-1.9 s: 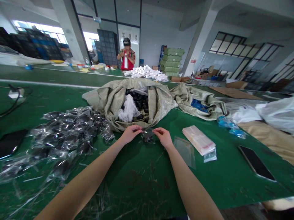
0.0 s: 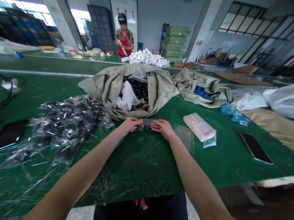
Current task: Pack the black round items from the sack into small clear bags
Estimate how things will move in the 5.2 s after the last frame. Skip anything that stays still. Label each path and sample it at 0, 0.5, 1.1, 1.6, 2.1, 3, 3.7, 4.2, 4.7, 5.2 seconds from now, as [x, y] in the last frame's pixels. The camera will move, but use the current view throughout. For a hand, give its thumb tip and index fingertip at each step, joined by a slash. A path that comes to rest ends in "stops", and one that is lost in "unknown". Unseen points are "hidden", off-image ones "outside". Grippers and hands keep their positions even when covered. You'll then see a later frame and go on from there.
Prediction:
black round item in a clear bag: [147, 125] [147, 125] [147, 124] [147, 125] [147, 124] [148, 119] [148, 120] [89, 103] hidden hidden
left hand: [144, 121]/[142, 125] [144, 124]/[143, 126] [145, 127]/[143, 129] [145, 127]/[142, 129] [144, 127]/[144, 126] [145, 122]/[142, 123] [147, 124]/[146, 121] [91, 109]/[89, 103] [109, 123]/[109, 121] [140, 106]/[140, 107]

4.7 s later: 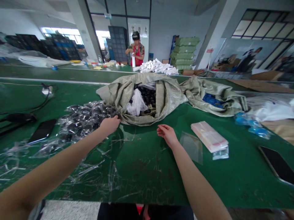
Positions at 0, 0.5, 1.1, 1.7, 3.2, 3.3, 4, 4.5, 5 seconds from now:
small clear plastic bag: hidden hidden hidden [186, 146] [153, 109] [152, 108] [149, 108] [151, 110] [153, 111]
left hand: [119, 126]/[119, 124] [148, 112]/[148, 113] [152, 104]/[150, 101] [160, 131]/[160, 127] [153, 103]/[155, 106] [151, 101]/[153, 105] [150, 103]/[154, 103] [151, 104]/[155, 108] [151, 107]/[151, 112]
right hand: [159, 126]/[158, 127] [159, 126]/[158, 127] [174, 119]/[171, 121] [185, 142]/[186, 142] [160, 100]/[157, 102] [160, 99]/[156, 101] [152, 107]/[150, 100] [153, 107]/[151, 102] [156, 106]/[155, 108]

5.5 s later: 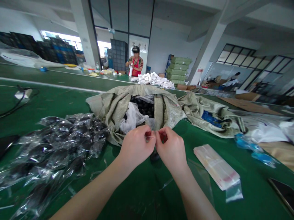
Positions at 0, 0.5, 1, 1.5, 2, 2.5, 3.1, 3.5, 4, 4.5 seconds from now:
black round item: [155, 156] [155, 156] [155, 156] [155, 156] [155, 156] [155, 156] [155, 156] [156, 154] [165, 130] [158, 140]
small clear plastic bag: [154, 134] [155, 131] [157, 134] [156, 129] [152, 136] [156, 137] [153, 140] [151, 140] [154, 142] [155, 149]
left hand: [152, 133]/[150, 139] [152, 135]/[148, 145] [151, 136]/[147, 147] [148, 132]/[143, 145] [144, 130]/[141, 137] [147, 134]/[152, 135] [149, 135]/[151, 134] [147, 135]/[148, 134] [147, 137]/[149, 133] [156, 147]/[152, 137]
right hand: [157, 132]/[158, 137] [161, 133]/[162, 141] [164, 133]/[166, 141] [166, 131]/[169, 141] [160, 132]/[163, 139] [162, 137]/[162, 143] [165, 159]/[160, 148] [157, 158]/[158, 152] [169, 134]/[170, 126] [161, 146]/[159, 135]

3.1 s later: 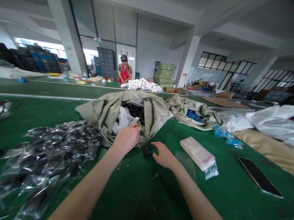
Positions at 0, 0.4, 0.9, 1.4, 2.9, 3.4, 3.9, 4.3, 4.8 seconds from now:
black round item: [148, 152] [147, 150] [149, 125] [145, 133] [145, 134] [144, 133] [142, 134] [144, 132] [144, 130]
small clear plastic bag: [143, 136] [141, 136] [143, 138] [145, 143] [140, 135] [140, 134] [137, 131] [137, 129] [139, 120]
left hand: [139, 132]/[140, 132] [137, 132]/[139, 132] [137, 134]/[139, 131] [145, 141]/[141, 133] [138, 129]/[139, 129] [140, 129]/[141, 130] [138, 127]/[140, 128] [141, 128]/[141, 129] [142, 129]/[142, 129]
right hand: [154, 152]/[150, 144] [149, 152]/[149, 148] [152, 127]/[154, 121] [148, 138]/[146, 130] [148, 139]/[143, 131] [145, 136]/[145, 131] [146, 139]/[141, 131] [144, 135]/[145, 132] [143, 133]/[145, 131]

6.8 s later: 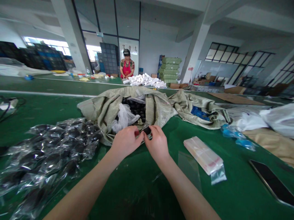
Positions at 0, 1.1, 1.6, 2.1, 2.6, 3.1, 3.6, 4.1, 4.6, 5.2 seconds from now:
black round item: [147, 131] hidden hidden [142, 144] [141, 148] [135, 149] [137, 150] [132, 151] [142, 149] [147, 160]
small clear plastic bag: [143, 130] [146, 138] [144, 139] [143, 143] [141, 147] [136, 149] [137, 147] [133, 149] [141, 147] [147, 156]
left hand: [142, 132]/[138, 136] [147, 140]/[141, 144] [139, 133]/[138, 137] [138, 136]/[136, 140] [137, 137]/[136, 142] [136, 137]/[135, 142] [135, 135]/[133, 140] [135, 137]/[131, 143] [137, 139]/[135, 143] [144, 142]/[142, 146]
right hand: [145, 132]/[147, 127] [154, 133]/[154, 135] [149, 137]/[150, 141] [147, 138]/[150, 144] [146, 139]/[149, 144] [142, 144]/[143, 136] [142, 145]/[141, 146] [143, 145]/[141, 140] [152, 142]/[152, 144] [158, 143]/[156, 147]

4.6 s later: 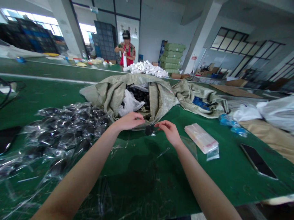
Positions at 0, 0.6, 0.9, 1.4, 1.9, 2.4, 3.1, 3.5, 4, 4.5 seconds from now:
black round item: [149, 130] [153, 140] [153, 140] [153, 139] [154, 138] [154, 141] stops
small clear plastic bag: [149, 129] [153, 137] [153, 136] [153, 136] [155, 135] [155, 140] stops
left hand: [145, 122]/[143, 126] [151, 125]/[148, 129] [151, 124]/[149, 128] [152, 129]/[149, 131] [152, 130]/[149, 130] [158, 129]/[159, 128] [160, 128]/[161, 128] [160, 129]/[158, 129] [158, 128]/[158, 128] [157, 128]/[157, 128]
right hand: [159, 124]/[158, 127] [163, 126]/[161, 130] [159, 130]/[158, 130] [161, 129]/[160, 130] [163, 127]/[162, 129] [160, 128]/[158, 129] [161, 129]/[159, 130] stops

